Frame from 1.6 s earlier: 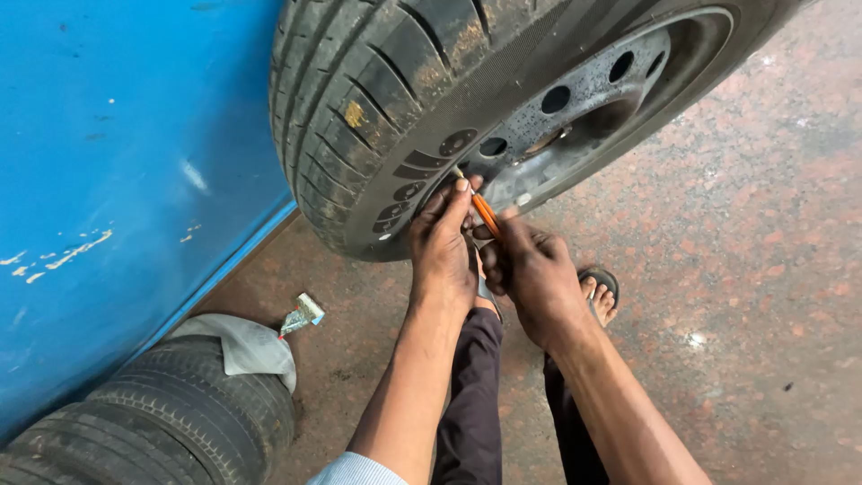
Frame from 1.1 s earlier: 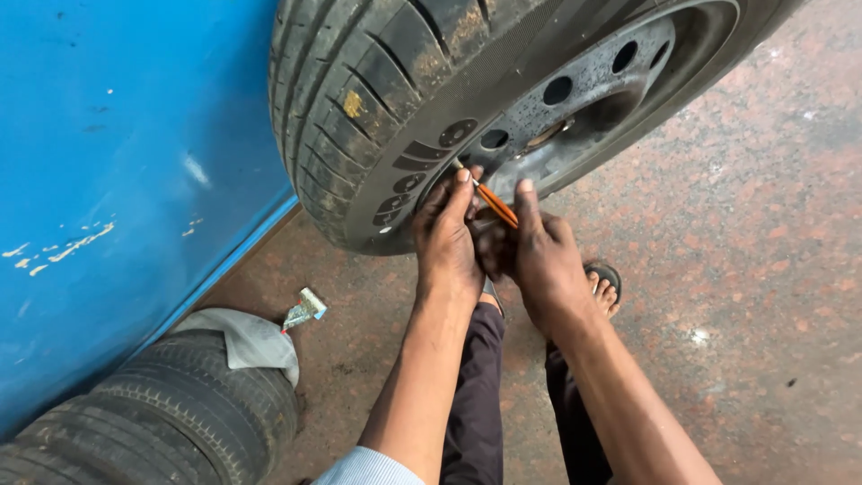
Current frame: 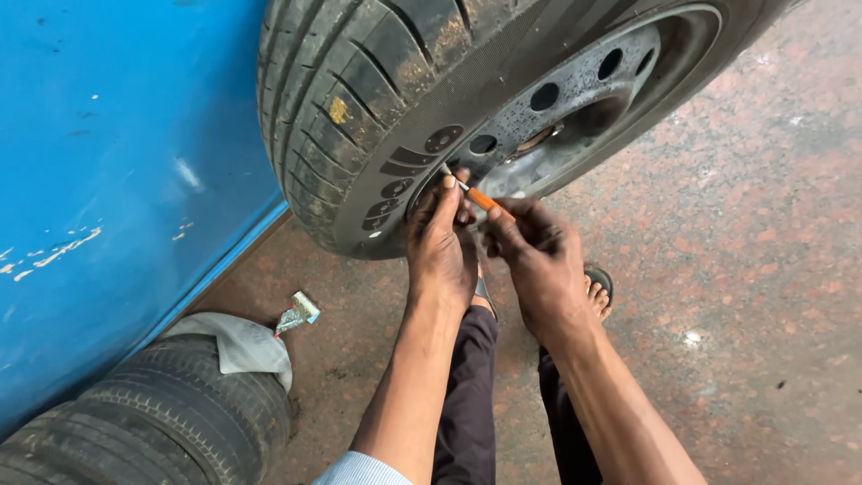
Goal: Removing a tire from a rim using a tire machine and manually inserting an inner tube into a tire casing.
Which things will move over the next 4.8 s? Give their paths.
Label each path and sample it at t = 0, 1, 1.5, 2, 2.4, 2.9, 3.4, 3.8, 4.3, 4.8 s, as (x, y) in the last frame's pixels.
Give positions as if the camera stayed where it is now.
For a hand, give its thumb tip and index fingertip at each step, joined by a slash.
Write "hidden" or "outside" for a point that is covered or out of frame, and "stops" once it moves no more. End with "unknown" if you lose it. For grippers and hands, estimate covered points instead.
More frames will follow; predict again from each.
orange-handled valve core tool: (482, 201) (490, 216) (487, 217) (488, 216) (477, 211) (476, 221) (478, 222) (478, 217) stops
left hand: (449, 183)/(465, 176) (462, 187)/(471, 179) (465, 189)/(472, 194) (470, 194)/(476, 203) (459, 193)/(473, 186) (455, 191)/(466, 185) (455, 198)/(462, 186) (455, 195)/(464, 186) (452, 190)/(465, 184) (458, 193)/(472, 194)
right hand: (494, 212)/(486, 209) (488, 230)/(499, 217) (486, 228)/(493, 207) (480, 224)/(486, 214) (487, 221)/(481, 227) (498, 213)/(478, 232) (473, 235)/(485, 231) (471, 228)/(480, 220) (474, 227)/(481, 214) (475, 226)/(483, 212)

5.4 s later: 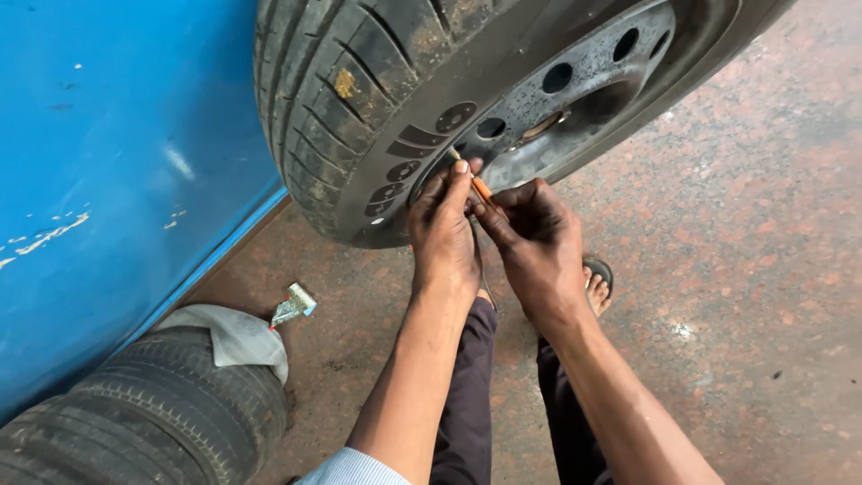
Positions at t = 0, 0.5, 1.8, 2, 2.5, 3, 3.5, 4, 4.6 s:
car wheel with black tire on steel rim: (512, 81) (512, 81) (512, 81) (512, 81) (512, 81) (512, 81) (512, 81) (512, 81) outside
orange-handled valve core tool: (483, 191) (490, 195) (488, 200) (486, 222) (333, 179) outside hidden hidden hidden
small brass valve core: hidden hidden (450, 167) (459, 176) outside hidden hidden hidden hidden
left hand: (460, 166)/(471, 166) (453, 169)/(469, 165) (448, 176)/(456, 165) (457, 184)/(470, 179) outside/(218, 446) unknown
right hand: (482, 206)/(492, 209) (491, 208)/(501, 199) (482, 208)/(491, 201) (516, 193)/(498, 187) (518, 289)/(477, 288) (517, 343)/(497, 348) (507, 333)/(497, 349) (511, 252)/(504, 258) outside

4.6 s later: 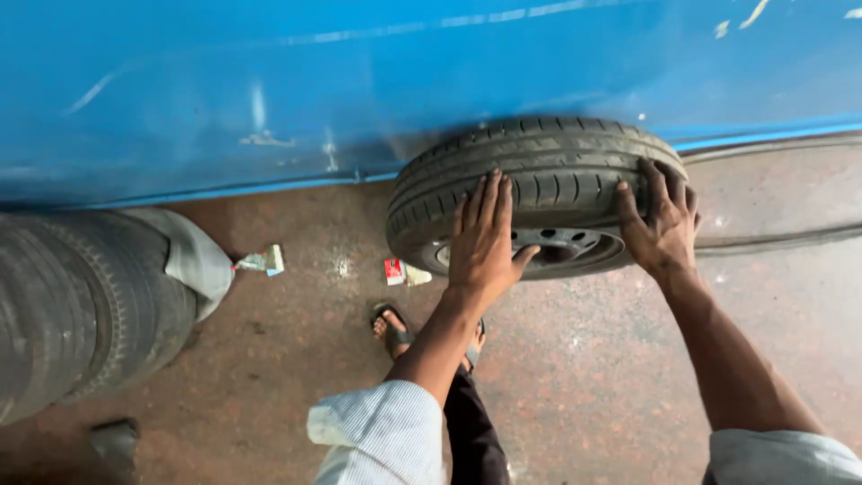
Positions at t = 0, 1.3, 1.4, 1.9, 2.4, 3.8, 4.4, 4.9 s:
car wheel with black tire on steel rim: (536, 199) (479, 280) (462, 297) (355, 424) (261, 426) (235, 456) (231, 466) (233, 470)
bead breaker arm with blade and lever handle: hidden hidden hidden hidden hidden (49, 469) outside outside
left hand: (533, 255)/(503, 183) (471, 464)/(495, 420) outside/(476, 447) outside outside outside outside outside
right hand: (616, 192)/(639, 161) (481, 299)/(430, 252) (443, 375)/(398, 332) outside/(248, 478) outside/(151, 475) outside unknown

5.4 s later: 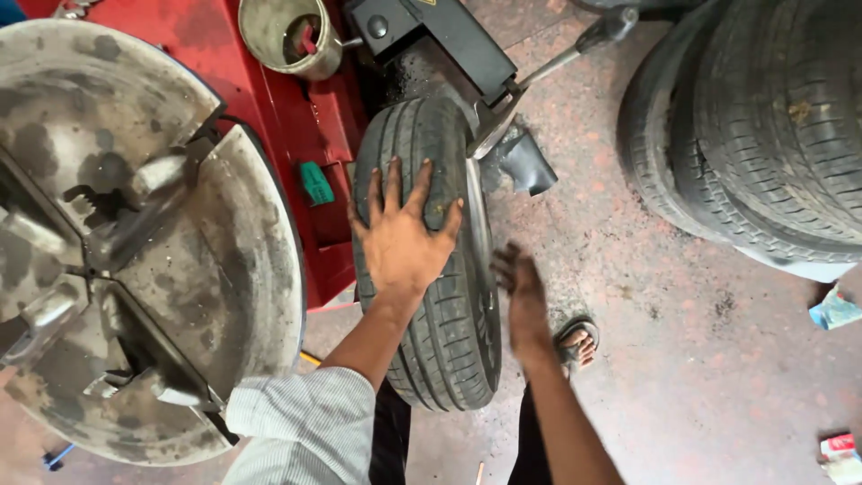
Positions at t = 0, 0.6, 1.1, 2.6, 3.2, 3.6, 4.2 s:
bead breaker arm with blade and lever handle: (515, 92) (515, 92) (526, 87) (517, 99) (516, 99) (508, 102) (502, 107)
left hand: (457, 208)/(427, 163) (461, 208)/(416, 161) (463, 203)/(420, 158) (459, 203)/(416, 156) (458, 202)/(417, 156) (457, 202)/(415, 156) (458, 200)/(405, 148)
right hand: (528, 254)/(510, 239) (636, 61)/(642, 58) (647, 10)/outside (615, 58)/(572, 65) (616, 61)/(573, 57) (600, 69)/(560, 71) (600, 107)/(548, 81)

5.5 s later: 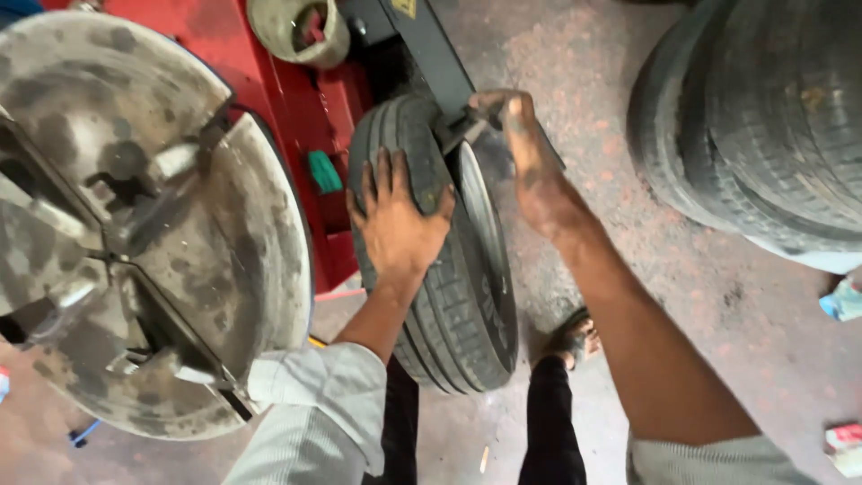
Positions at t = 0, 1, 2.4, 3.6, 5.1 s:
car wheel with black tire on steel rim: (432, 245) (423, 232) (445, 221) (444, 200) (430, 209)
bead breaker arm with blade and lever handle: (471, 115) (489, 68) (510, 73) (514, 62) (514, 62)
left hand: (446, 196)/(393, 154) (428, 357)/(400, 333) (454, 151)/(397, 124) (426, 318)/(419, 301) (416, 303)/(380, 277)
right hand: (524, 106)/(475, 106) (504, 314)/(499, 301) (607, 45)/(556, 56) (538, 275)/(514, 272) (504, 285)/(490, 281)

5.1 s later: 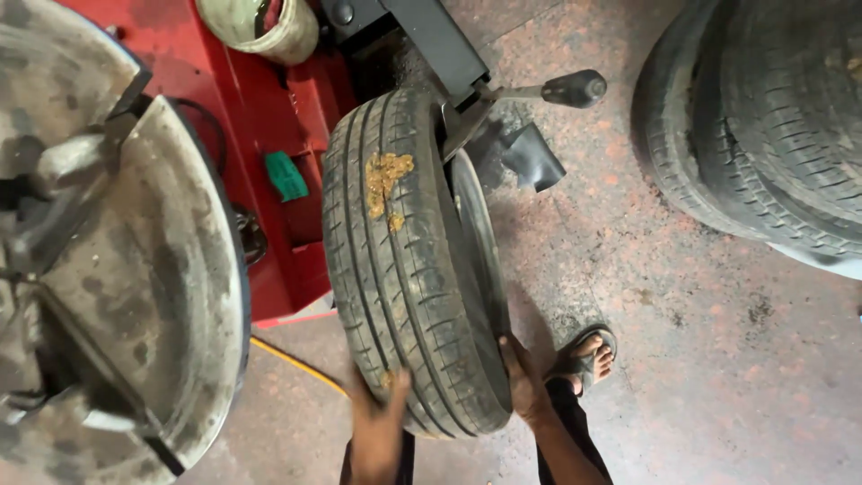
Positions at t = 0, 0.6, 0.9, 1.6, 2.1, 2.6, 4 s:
car wheel with black tire on steel rim: (418, 264) (422, 279) (423, 279) (356, 278) (350, 332) (347, 465) (412, 359)
bead breaker arm with blade and lever handle: (490, 97) (490, 97) (490, 97) (368, 116) (376, 130) (284, 201) (284, 201)
left hand: (406, 372)/(366, 343) (392, 186)/(323, 192) (403, 189)/(332, 187) (393, 219)/(279, 210) (403, 347)/(296, 323) outside (438, 342)/(365, 333)
right hand: (503, 341)/(488, 337) (478, 305)/(476, 295) (479, 306)/(477, 300) (391, 46)/(404, 30) outside (339, 460)/(330, 416) (499, 258)/(519, 232)

